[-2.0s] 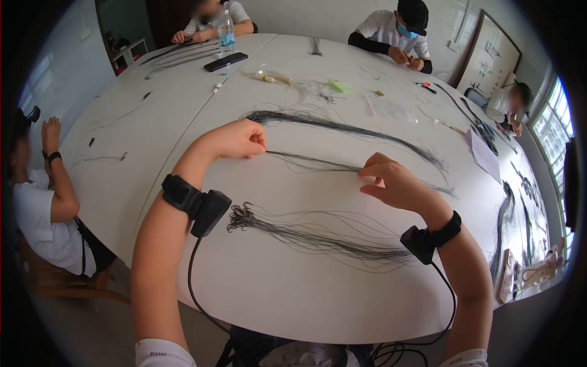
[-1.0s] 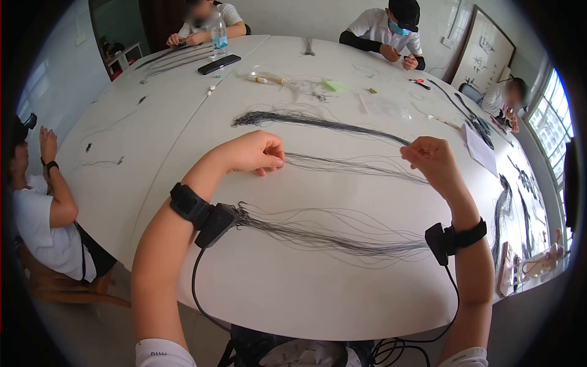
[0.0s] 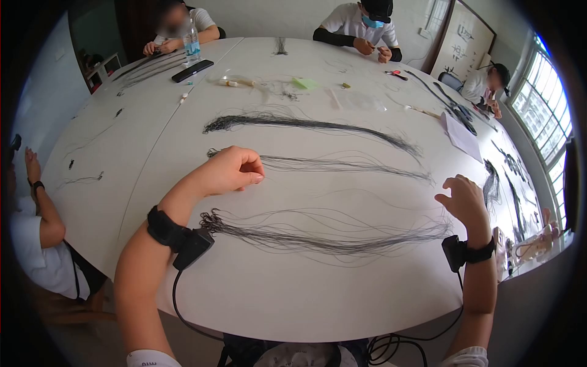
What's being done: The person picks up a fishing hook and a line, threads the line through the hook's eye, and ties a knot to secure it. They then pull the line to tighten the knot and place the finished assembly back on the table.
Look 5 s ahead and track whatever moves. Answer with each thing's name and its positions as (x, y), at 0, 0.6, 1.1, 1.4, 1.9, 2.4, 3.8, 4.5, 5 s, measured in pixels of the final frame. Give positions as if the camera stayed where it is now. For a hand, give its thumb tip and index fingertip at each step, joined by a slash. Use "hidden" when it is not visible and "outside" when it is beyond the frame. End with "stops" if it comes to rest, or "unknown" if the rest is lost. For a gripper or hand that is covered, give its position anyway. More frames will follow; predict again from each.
fishing hook with black line: (264, 178) (296, 189) (306, 201) (307, 205) (305, 203) (308, 214) (306, 207) stops
left hand: (262, 180)/(259, 179) (290, 190)/(293, 186) (298, 202)/(297, 199) (300, 206)/(296, 203) (297, 207)/(295, 204) (302, 219)/(297, 215) (301, 209)/(297, 210) (303, 210)/(306, 203) (297, 201)/(301, 199)
right hand: (440, 200)/(448, 193) (306, 199)/(301, 192) (311, 201)/(312, 204) (316, 206)/(316, 209) (318, 203)/(313, 199) (315, 220)/(316, 216) (316, 211)/(316, 204) (315, 208)/(312, 213) (316, 208)/(313, 211)

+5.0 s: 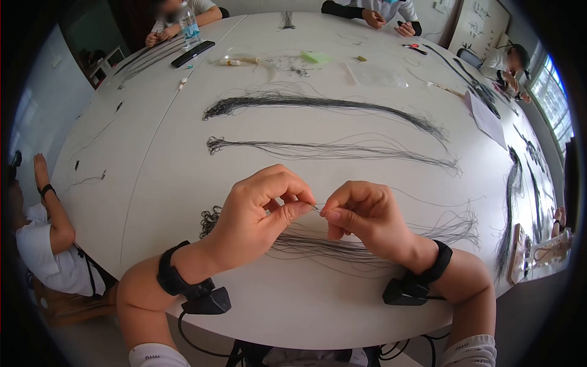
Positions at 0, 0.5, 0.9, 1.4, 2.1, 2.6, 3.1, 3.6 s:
fishing hook with black line: (316, 207) (307, 197) (312, 200) (320, 213) (315, 219) (308, 208) (212, 192) (219, 203)
left hand: (305, 205)/(309, 202) (300, 195)/(300, 193) (304, 198)/(306, 197) (313, 212)/(315, 209) (310, 225)/(316, 209) (288, 208)/(296, 204) (204, 187)/(210, 183) (213, 203)/(218, 196)
right hand: (328, 212)/(325, 214) (325, 218)/(324, 219) (332, 215)/(321, 202) (325, 220)/(321, 215) (324, 222)/(321, 218) (333, 217)/(331, 215) (400, 216)/(398, 216) (403, 210)/(397, 202)

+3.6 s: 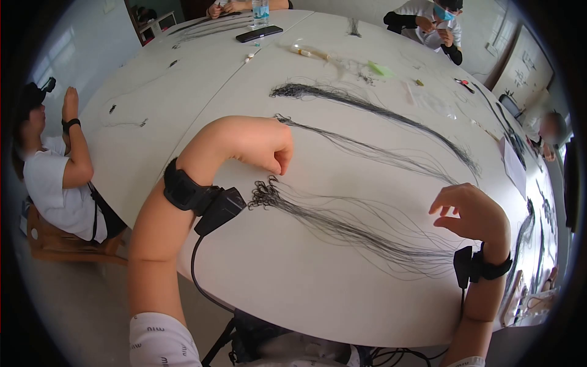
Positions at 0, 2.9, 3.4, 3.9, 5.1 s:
left hand: (275, 175)/(279, 170) (288, 125)/(284, 125) (287, 128)/(284, 126) (281, 116)/(277, 114) (296, 125)/(298, 125)
right hand: (440, 223)/(437, 215) (393, 201)/(389, 204) (393, 201)/(389, 204) (394, 201)/(389, 204) (377, 181)/(366, 172)

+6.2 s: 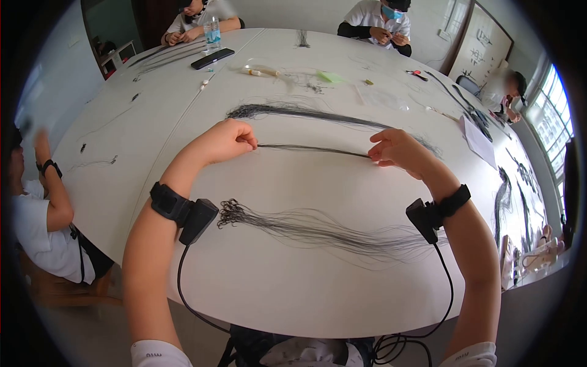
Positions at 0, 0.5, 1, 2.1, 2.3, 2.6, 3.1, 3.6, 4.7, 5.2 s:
fishing hook with black line: hidden hidden hidden (241, 127) (259, 135) (299, 159) (270, 149) (264, 148) (300, 158) (328, 185)
thin bundle of hooked black lines: (330, 150) (350, 155) (353, 160) stops
left hand: (249, 149)/(252, 147) (248, 149)/(250, 149) (246, 152)/(249, 151) (242, 133)/(244, 132) (253, 135)/(254, 136) (287, 159)/(290, 159) (264, 149)/(266, 149) (255, 150)/(258, 148) (292, 159)/(294, 157) (322, 190)/(326, 179)
right hand: (378, 158)/(370, 144) (440, 179)/(436, 173) (452, 184)/(449, 180) (410, 179)/(407, 178) (390, 172)/(383, 163) (326, 174)/(308, 136) (363, 164)/(368, 171) (448, 167)/(446, 165) (438, 183)/(436, 184) (345, 195)/(336, 176)

